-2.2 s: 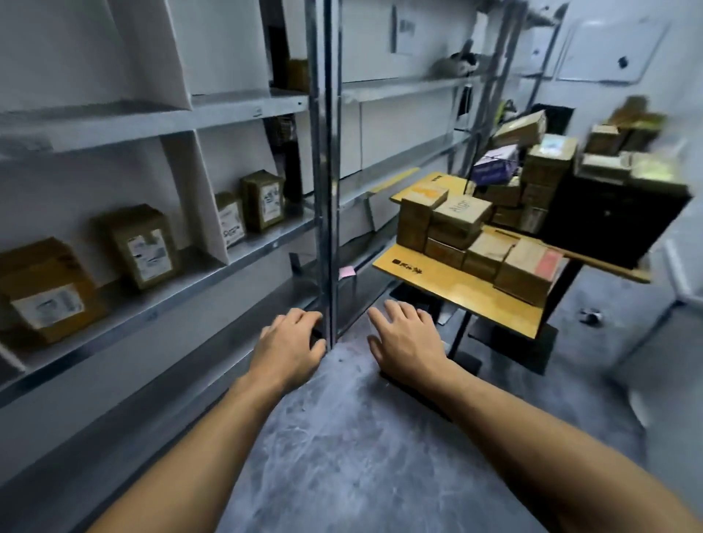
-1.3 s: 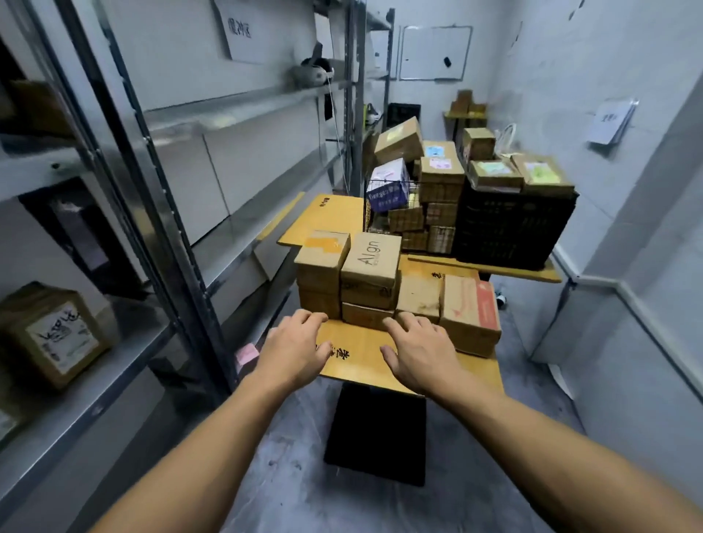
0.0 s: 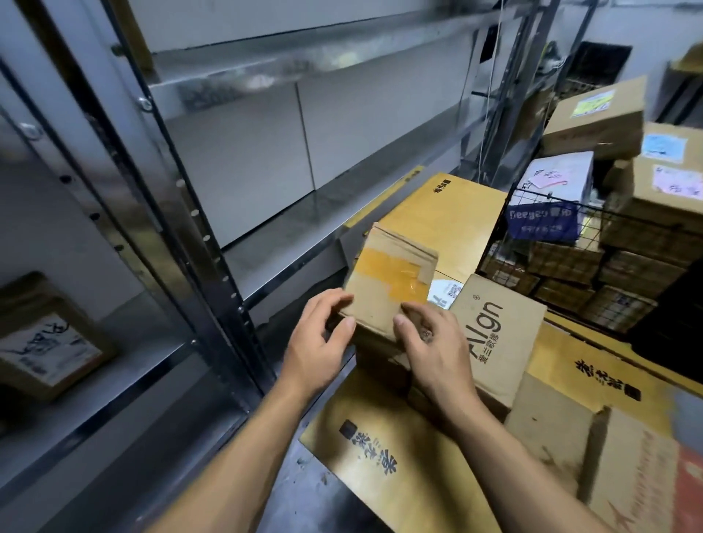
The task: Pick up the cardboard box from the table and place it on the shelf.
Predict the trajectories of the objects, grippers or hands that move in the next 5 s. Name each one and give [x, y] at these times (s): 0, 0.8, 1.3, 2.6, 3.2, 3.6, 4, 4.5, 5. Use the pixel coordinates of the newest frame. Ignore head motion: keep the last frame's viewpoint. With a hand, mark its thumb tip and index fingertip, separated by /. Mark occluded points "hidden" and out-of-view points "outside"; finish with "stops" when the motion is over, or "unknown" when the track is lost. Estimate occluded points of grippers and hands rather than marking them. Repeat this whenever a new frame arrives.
small cardboard box with yellow tape: [390, 286] [242, 464] [312, 523] hidden hidden hidden hidden hidden hidden
left hand: [349, 317]/[353, 294] outside/[201, 454] outside/[239, 512] unknown
right hand: [399, 316]/[401, 302] [300, 529]/[304, 484] outside/[397, 518] outside unknown

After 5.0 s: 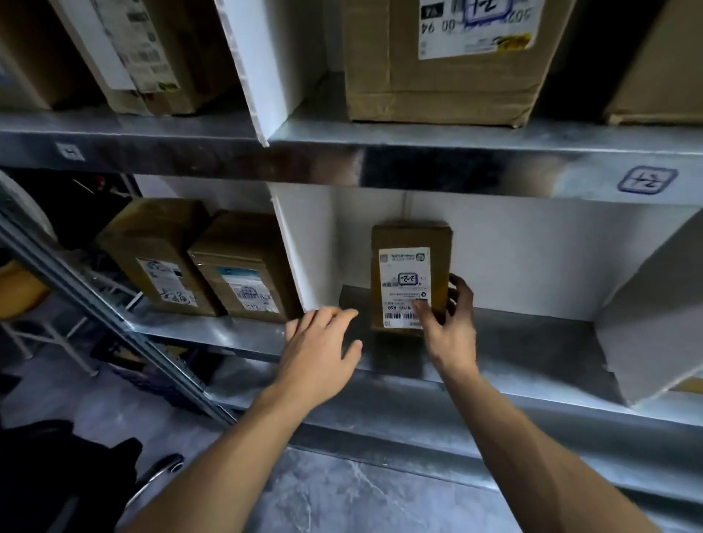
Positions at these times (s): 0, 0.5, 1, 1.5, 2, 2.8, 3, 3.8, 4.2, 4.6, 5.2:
small cardboard box with yellow tape: [410, 277] [409, 296] [405, 288] [400, 291] stops
left hand: [356, 337]/[354, 305] [350, 348]/[352, 316] [343, 359]/[347, 326] [319, 384]/[320, 347] [304, 485]/[294, 429] outside outside unknown
right hand: [414, 301]/[445, 277] [403, 337]/[436, 305] [402, 328]/[436, 300] [398, 367]/[412, 349] [385, 469]/[395, 433] outside outside unknown

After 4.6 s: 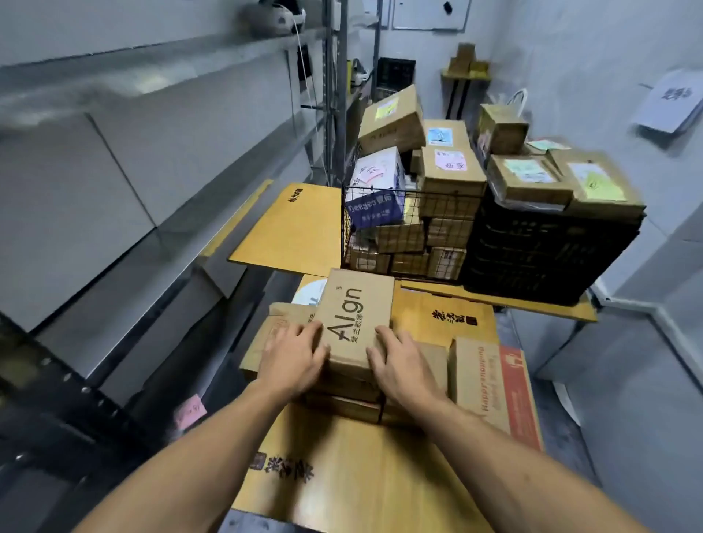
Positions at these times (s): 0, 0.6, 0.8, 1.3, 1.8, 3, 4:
cardboard box printed Algn: [351, 324] [386, 319] [398, 308] [398, 295] [407, 302] [327, 332] hidden
left hand: [326, 338]/[318, 318] [358, 343]/[352, 314] [366, 340]/[357, 312] [418, 351]/[396, 311] [409, 350]/[382, 321] [349, 447]/[309, 402] unknown
right hand: [368, 345]/[376, 325] [416, 337]/[424, 329] [444, 335]/[450, 322] [461, 331]/[452, 308] [486, 336]/[480, 319] [393, 393]/[412, 333] unknown

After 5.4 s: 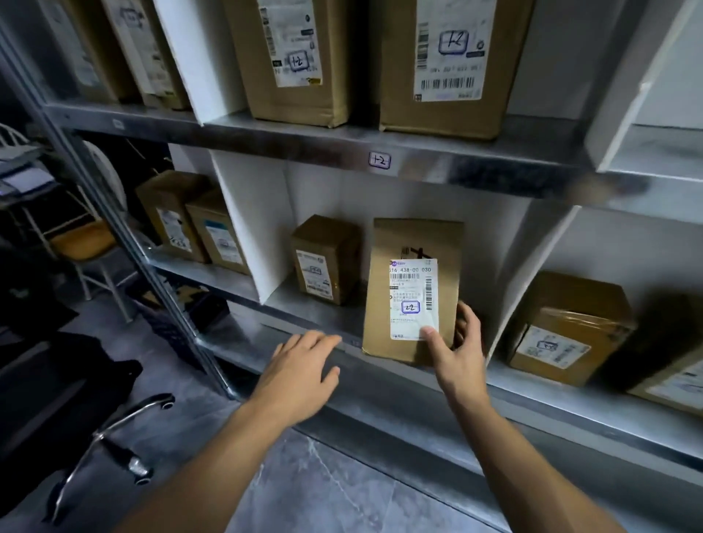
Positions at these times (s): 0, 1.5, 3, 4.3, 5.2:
cardboard box printed Algn: [413, 290] [426, 272] stops
left hand: [338, 361]/[339, 329] [368, 331]/[375, 314] unknown
right hand: [424, 327]/[457, 301] [435, 338]/[462, 327] unknown

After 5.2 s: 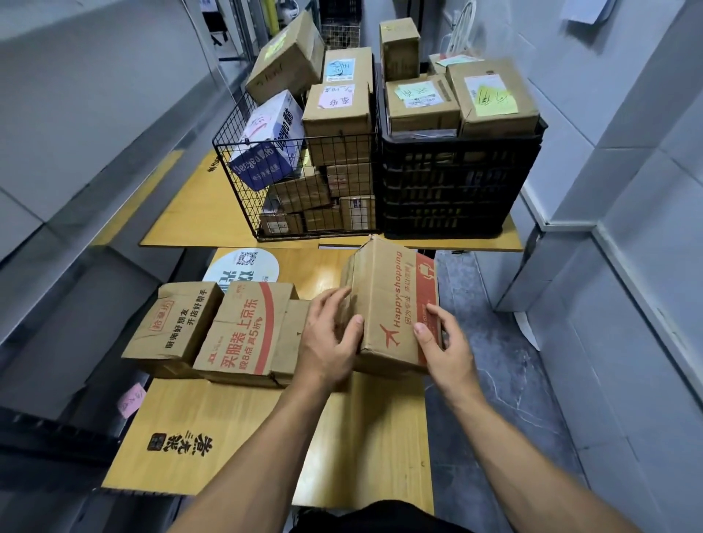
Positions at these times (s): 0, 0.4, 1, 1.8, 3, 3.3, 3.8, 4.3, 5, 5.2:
cardboard box with red Happy shopping stripe: [390, 306] [368, 292] [364, 295] [213, 358] hidden hidden hidden hidden hidden hidden
left hand: [357, 315]/[349, 286] [353, 320]/[335, 285] [321, 311]/[310, 280] [188, 403]/[135, 369] unknown
right hand: [418, 324]/[427, 304] [399, 308]/[402, 285] [393, 313]/[396, 290] [274, 354]/[269, 313] unknown

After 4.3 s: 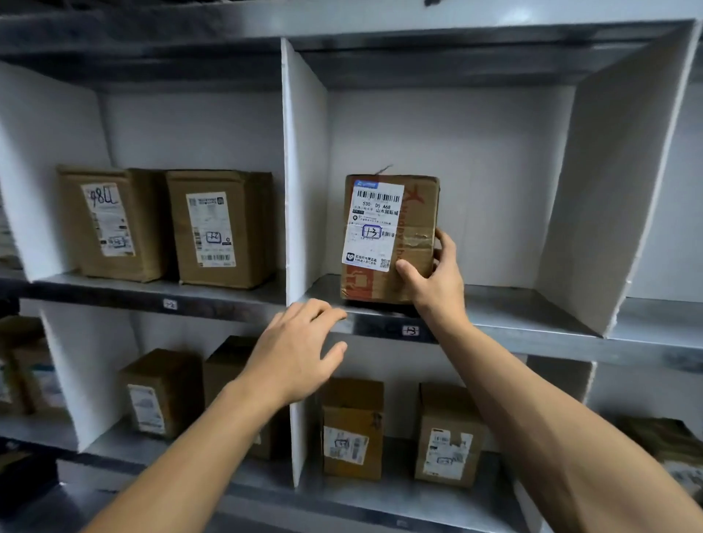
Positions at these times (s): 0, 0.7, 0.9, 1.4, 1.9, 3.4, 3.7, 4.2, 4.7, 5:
left hand: [344, 341]/[341, 310] [361, 345]/[362, 315] [392, 364]/[393, 332] outside unknown
right hand: [398, 261]/[433, 230] [403, 262]/[435, 235] [436, 307]/[443, 288] outside unknown

